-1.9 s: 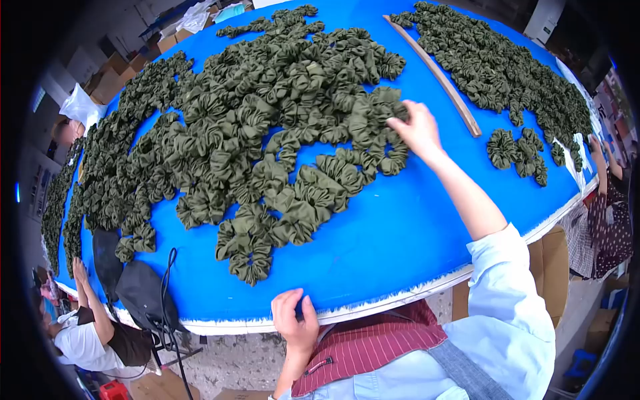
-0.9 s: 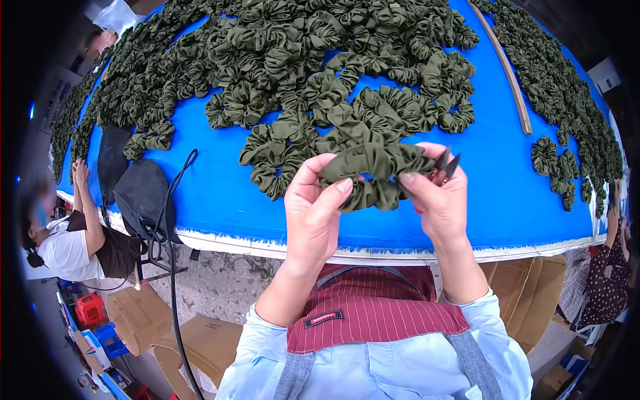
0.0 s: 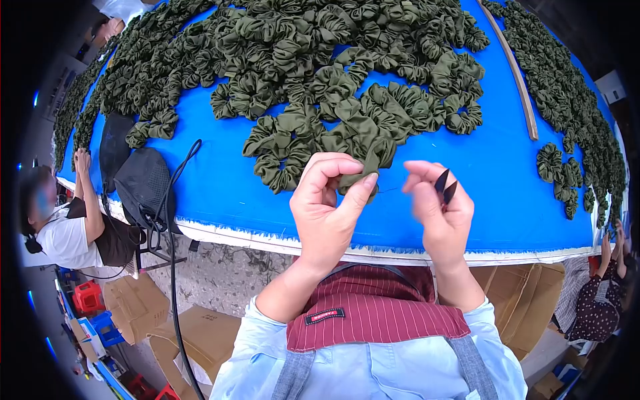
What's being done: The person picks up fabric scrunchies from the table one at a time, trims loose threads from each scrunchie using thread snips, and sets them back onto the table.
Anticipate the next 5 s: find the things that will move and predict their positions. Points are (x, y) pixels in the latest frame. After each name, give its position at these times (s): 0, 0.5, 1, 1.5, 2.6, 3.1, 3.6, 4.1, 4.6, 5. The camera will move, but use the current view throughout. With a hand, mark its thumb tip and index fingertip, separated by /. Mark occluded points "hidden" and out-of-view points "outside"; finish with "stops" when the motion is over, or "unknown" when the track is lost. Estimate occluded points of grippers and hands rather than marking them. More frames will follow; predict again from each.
red-handled thread snips: (443, 193) (429, 180) (438, 176) (435, 180) (581, 147) (388, 148) (458, 155) (436, 168) (396, 188) (398, 187)
olive green scrunchie: (364, 172) (386, 172) (384, 195) (385, 178) (554, 104) hidden hidden hidden hidden hidden
olive green scrunchie: (342, 144) (342, 144) (342, 144) (342, 144) (342, 144) (350, 140) (383, 156) (375, 194) (363, 194) (366, 195)
left hand: (371, 183)/(357, 167) (378, 200)/(376, 174) (366, 176)/(371, 159) (349, 173)/(363, 153) (370, 201)/(368, 174) (340, 198)/(341, 180) (346, 161)/(330, 134) (366, 184)/(367, 170) (361, 182)/(360, 174) (369, 190)/(369, 181)
right hand: (409, 187)/(415, 155) (396, 181)/(397, 160) (422, 170)/(407, 159) (395, 192)/(399, 167) (565, 124)/(564, 127) (388, 144)/(386, 129) (425, 161)/(417, 144) (414, 176)/(403, 161) (386, 197)/(393, 173) (387, 196)/(397, 177)

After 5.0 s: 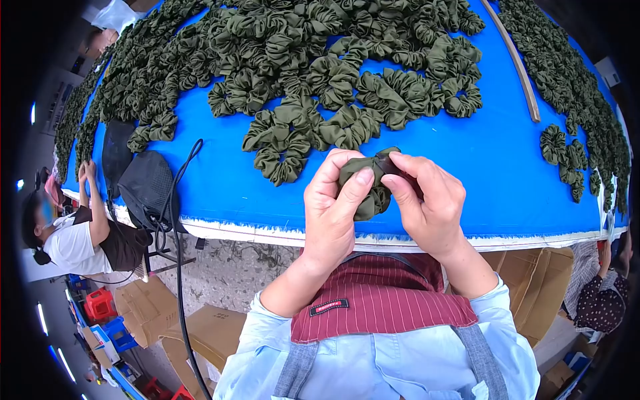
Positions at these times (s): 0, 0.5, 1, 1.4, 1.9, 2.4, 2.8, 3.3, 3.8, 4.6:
red-handled thread snips: (396, 170) (417, 175) (437, 169) (425, 167) (382, 176) (433, 149) (430, 154) (451, 171) (423, 220) (371, 177)
olive green scrunchie: (368, 183) (362, 172) (383, 180) (375, 180) (368, 174) (368, 168) (375, 155) (354, 199) (332, 233) (447, 120)
olive green scrunchie: (281, 161) (281, 161) (281, 161) (281, 161) (281, 161) (281, 161) (281, 161) (281, 161) (281, 161) (305, 161)
left hand: (367, 175)/(366, 165) (378, 185)/(367, 164) (367, 176)/(361, 147) (368, 175)/(368, 163) (364, 175)/(364, 161) (359, 172)/(357, 157) (360, 180)/(355, 150) (267, 220)/(281, 201) (293, 218)/(285, 208) (300, 191)/(287, 194)
right hand: (386, 180)/(394, 160) (389, 180)/(390, 164) (410, 172)/(406, 165) (401, 159)/(407, 137) (382, 182)/(386, 153) (412, 167)/(416, 137) (386, 180)/(389, 149) (428, 189)/(435, 172) (386, 252)/(379, 231) (345, 183)/(342, 171)

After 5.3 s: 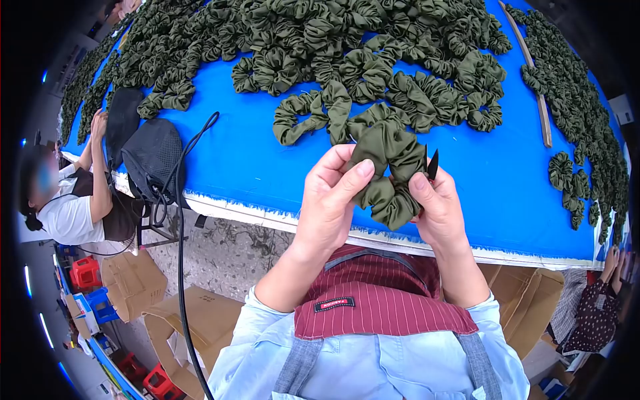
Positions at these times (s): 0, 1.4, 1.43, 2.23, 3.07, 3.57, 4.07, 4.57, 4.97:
red-handled thread snips: (430, 170) (411, 172) (411, 172) (454, 170) (425, 184) (418, 187) (458, 179) (439, 172) (426, 184)
olive green scrunchie: (388, 175) (385, 186) (385, 187) (386, 175) (388, 169) (393, 172) (381, 179) (387, 208) (384, 192)
left hand: (366, 167)/(368, 148) (395, 175)/(393, 165) (395, 175)/(393, 165) (394, 183)/(392, 170) (382, 175)/(391, 164) (388, 178)/(399, 169) (386, 169)/(382, 158) (393, 177)/(399, 171) (388, 165)/(391, 157)
right hand: (410, 177)/(398, 165) (403, 183)/(416, 161) (406, 182)/(417, 160) (423, 167)/(423, 162) (418, 192)/(420, 173) (404, 190)/(416, 172) (465, 167)/(461, 155) (417, 170)/(413, 154) (424, 192)/(429, 160)

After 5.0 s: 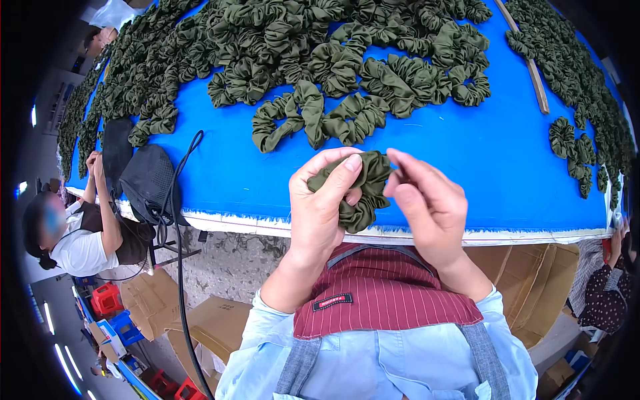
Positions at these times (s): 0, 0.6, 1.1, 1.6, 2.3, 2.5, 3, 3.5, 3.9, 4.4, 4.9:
red-handled thread snips: (400, 175) (380, 167) (398, 204) (423, 161) (377, 164) (377, 164) (382, 160) (378, 159) (414, 148) (416, 168) (413, 198)
olive green scrunchie: (355, 190) (361, 181) (366, 174) (381, 185) (359, 185) (359, 185) (363, 186) (363, 184) (367, 170) (360, 189) (363, 220)
right hand: (399, 184)/(399, 150) (385, 179)/(385, 152) (376, 189)/(380, 163) (401, 171)/(395, 156) (380, 175)/(377, 145) (380, 174)/(377, 146) (383, 175)/(378, 149) (382, 171)/(380, 147) (400, 167)/(400, 142) (409, 182)/(402, 160) (386, 220)/(383, 193)

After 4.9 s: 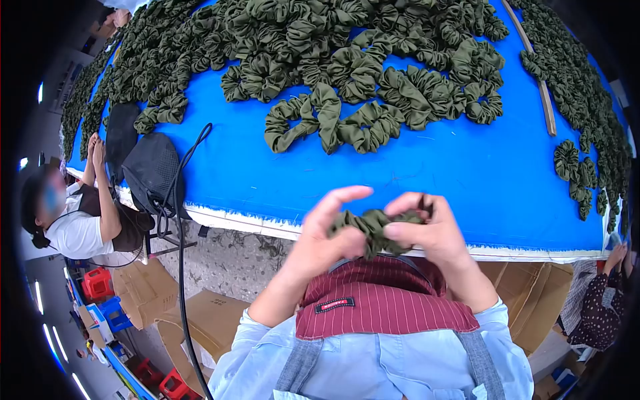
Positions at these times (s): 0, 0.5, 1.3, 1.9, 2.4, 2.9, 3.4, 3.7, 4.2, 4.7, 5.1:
red-handled thread snips: (424, 212) (534, 165) hidden hidden (407, 190) (395, 197) (383, 202) (376, 186) (378, 191) (365, 211) (360, 212)
olive green scrunchie: (374, 230) (480, 166) hidden hidden hidden hidden hidden hidden hidden hidden hidden
olive green scrunchie: (327, 115) (327, 115) (337, 172) (340, 159) (347, 188) (348, 195) (345, 193) (334, 218) (332, 232) (337, 235) (338, 238)
olive green scrunchie: (370, 126) (370, 126) (366, 135) (369, 119) (359, 140) (370, 146) (382, 149) (363, 151) (351, 155) (354, 157) (356, 159)
left hand: (350, 219)/(350, 188) (334, 161)/(336, 139) (325, 176)/(329, 156) (337, 159)/(334, 143) (347, 194)/(340, 172) (356, 224)/(345, 194) (342, 206)/(340, 186) (333, 202)/(338, 192) (329, 210)/(335, 197) (333, 223)/(348, 195) (336, 224)/(351, 196)
right hand: (396, 231)/(395, 205) (522, 161)/(521, 152) (537, 75)/(537, 70) (566, 55)/(568, 56) (386, 197)/(385, 180) (366, 220)/(366, 213) (361, 208)/(358, 199) (367, 190)/(359, 176) (361, 193)/(353, 182) (373, 219)/(367, 209) (366, 218)/(364, 210)

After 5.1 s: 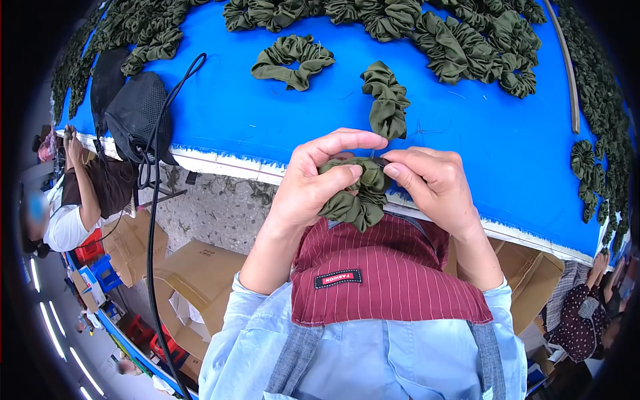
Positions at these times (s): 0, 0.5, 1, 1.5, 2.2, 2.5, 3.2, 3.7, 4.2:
red-handled thread snips: (384, 163) (390, 160) (403, 156) (417, 152) (437, 145) (457, 154) (488, 143) (426, 151) (417, 144)
olive green scrunchie: (356, 192) (358, 193) (360, 191) (362, 178) (390, 162) (394, 155) (393, 171) (392, 158) (394, 161)
olive green scrunchie: (386, 100) (387, 100) (390, 100) (399, 91) (444, 109) stops
left hand: (357, 175)/(377, 143) (357, 174)/(378, 140) (359, 174)/(380, 140) (369, 167)/(380, 116) (390, 153)/(392, 141) (388, 142)/(390, 131) (393, 146)/(397, 140) (385, 130)/(390, 121) (393, 135)/(397, 125)
right hand: (391, 171)/(389, 161) (396, 165)/(390, 164) (397, 160)/(388, 170) (398, 156)/(393, 149) (409, 151)/(409, 132) (426, 151)/(429, 127) (462, 136)/(451, 140) (416, 163)/(423, 136) (415, 159)/(420, 138)

